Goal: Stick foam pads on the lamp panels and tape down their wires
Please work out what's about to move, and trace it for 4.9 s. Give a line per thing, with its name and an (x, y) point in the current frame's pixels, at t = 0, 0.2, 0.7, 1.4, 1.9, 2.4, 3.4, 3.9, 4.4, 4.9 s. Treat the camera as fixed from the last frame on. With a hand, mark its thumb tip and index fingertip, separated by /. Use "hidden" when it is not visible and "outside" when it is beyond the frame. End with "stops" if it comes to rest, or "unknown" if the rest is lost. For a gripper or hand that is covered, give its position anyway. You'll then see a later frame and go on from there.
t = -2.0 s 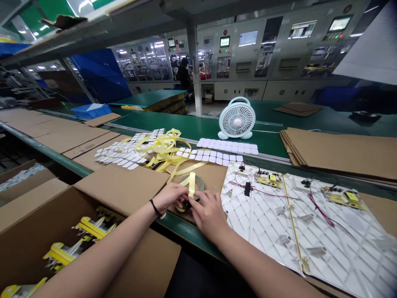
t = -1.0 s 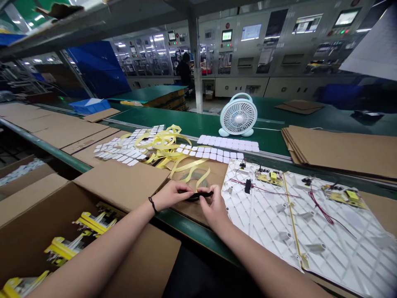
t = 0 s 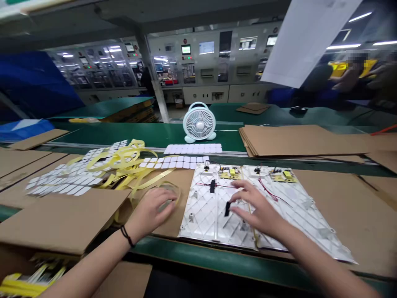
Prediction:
black tape strip: (228, 209) (293, 164) (307, 164) (273, 162) (297, 162) (294, 163) (261, 189) (268, 184) (303, 177) (294, 176)
red and black wires: (269, 192) (269, 192) (269, 190) (268, 182) (266, 188) (259, 189) (267, 196) (263, 190) stops
left hand: (175, 204)/(179, 200) (223, 197)/(225, 198) (261, 183)/(257, 184) (270, 183)/(271, 184) (259, 183)/(260, 186) (253, 186)/(256, 192) stops
right hand: (234, 209)/(233, 204) (288, 186)/(296, 166) (299, 185)/(316, 166) (277, 182)/(280, 163) (307, 185)/(304, 162) (301, 170)/(302, 164) (261, 190)/(264, 184) (271, 196)/(271, 179) (295, 188)/(306, 177) (295, 184)/(300, 176)

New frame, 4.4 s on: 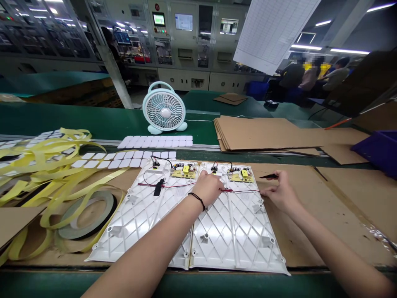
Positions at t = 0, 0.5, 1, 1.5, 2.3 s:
black tape strip: (269, 176) (261, 176) (225, 193) (225, 193) (225, 187)
red and black wires: (232, 190) (233, 192) (223, 190) (223, 190) hidden
left hand: (220, 188)/(224, 193) (221, 189)/(225, 193) (220, 190)/(221, 193) (220, 190)/(221, 193) (221, 201)/(227, 192)
right hand: (261, 188)/(272, 175) (261, 186)/(266, 176) (226, 195)/(228, 188) (229, 194)/(226, 190) (229, 191)/(223, 184)

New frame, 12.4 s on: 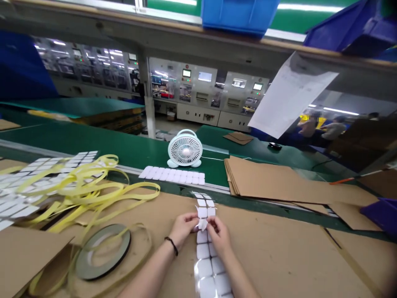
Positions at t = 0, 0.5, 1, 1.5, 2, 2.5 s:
sheet of white foam pads: (208, 248) (207, 253) (213, 257) stops
white foam pad: (202, 224) (204, 215) (218, 201) (218, 205) (223, 201) (224, 200)
left hand: (203, 218)/(204, 216) (203, 219)/(206, 218) (208, 224)/(209, 222) (206, 223)/(208, 225) (204, 220)/(204, 223) (204, 219)/(204, 223)
right hand: (208, 223)/(206, 221) (207, 222)/(210, 228) (209, 222)/(220, 207) (209, 220)/(221, 209) (213, 220)/(223, 206) (214, 220)/(225, 205)

